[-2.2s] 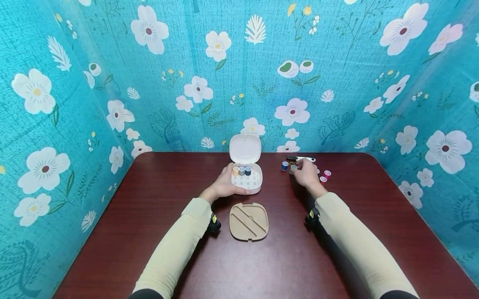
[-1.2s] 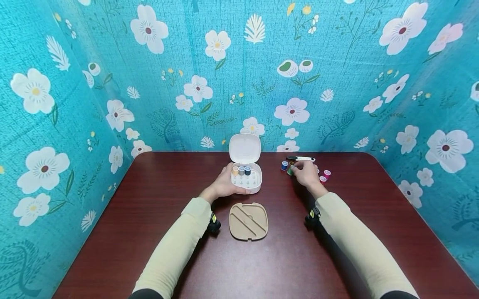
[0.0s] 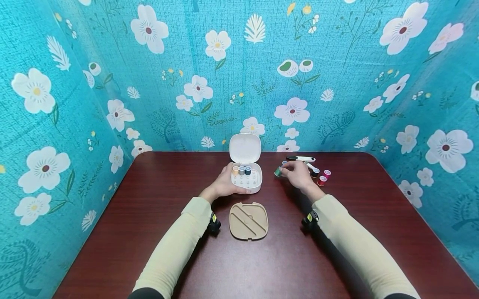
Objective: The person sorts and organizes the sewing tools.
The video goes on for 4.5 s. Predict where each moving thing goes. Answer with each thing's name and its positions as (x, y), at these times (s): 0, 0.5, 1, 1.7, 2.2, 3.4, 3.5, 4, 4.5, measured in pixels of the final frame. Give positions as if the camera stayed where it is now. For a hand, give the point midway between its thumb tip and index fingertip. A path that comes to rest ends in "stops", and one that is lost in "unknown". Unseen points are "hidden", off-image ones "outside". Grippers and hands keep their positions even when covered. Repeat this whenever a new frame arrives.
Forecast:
green thread spool: (278, 173) (272, 174) (266, 173) (259, 171) (255, 170) stops
right hand: (285, 168) (280, 169) (273, 169) (266, 167) (261, 166) (259, 166) stops

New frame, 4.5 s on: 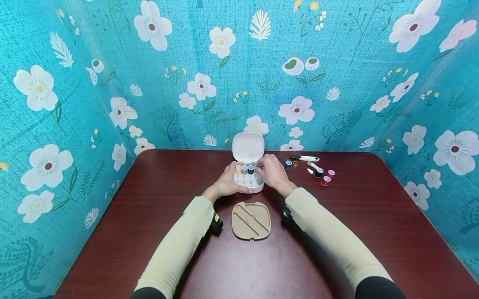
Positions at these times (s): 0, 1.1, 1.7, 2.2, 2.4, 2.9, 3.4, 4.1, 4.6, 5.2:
right hand: (260, 167) (259, 168) (260, 169) (265, 171) (268, 172) (279, 174) (287, 175) (297, 166) (295, 161) (292, 161)

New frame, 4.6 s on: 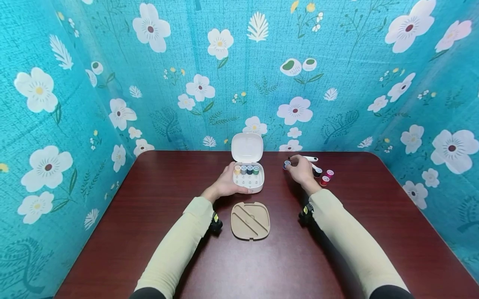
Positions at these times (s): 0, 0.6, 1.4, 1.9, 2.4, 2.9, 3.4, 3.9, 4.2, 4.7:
blue thread spool: (287, 165) (286, 166) (279, 169) (275, 170) (272, 171) (270, 172) (268, 172) (261, 171) (257, 171) (249, 172)
right hand: (293, 162) (291, 162) (286, 163) (282, 165) (279, 166) (276, 167) (274, 168) (267, 167) (262, 166) (255, 167)

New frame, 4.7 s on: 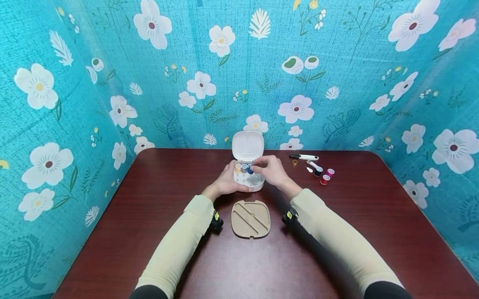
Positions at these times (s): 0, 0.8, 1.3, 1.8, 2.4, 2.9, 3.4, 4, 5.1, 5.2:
blue thread spool: (250, 170) (244, 172) (241, 172) stops
right hand: (256, 166) (248, 167) (245, 170) (243, 172) (242, 173) (241, 173) (240, 173) (244, 173) (257, 174) (258, 175)

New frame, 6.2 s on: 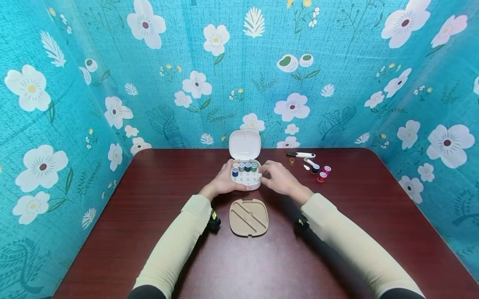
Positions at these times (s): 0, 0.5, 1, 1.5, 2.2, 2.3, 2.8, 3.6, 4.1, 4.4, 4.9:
right hand: (263, 176) (268, 179) (277, 181) (287, 182) (307, 184) (309, 184) (329, 182) (329, 174) (327, 174) (327, 173) (322, 171)

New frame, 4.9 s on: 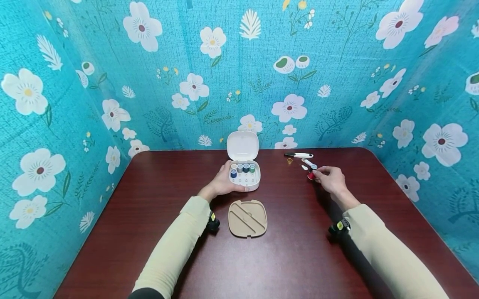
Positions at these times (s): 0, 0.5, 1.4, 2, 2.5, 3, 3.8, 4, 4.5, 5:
red thread spool: (311, 176) (304, 174) (292, 171) (283, 170) (274, 171) (267, 172) (258, 172) (255, 171) (248, 170) (243, 171)
right hand: (319, 171) (312, 169) (299, 167) (289, 165) (279, 167) (273, 168) (263, 168) (260, 167) (252, 167) (247, 167)

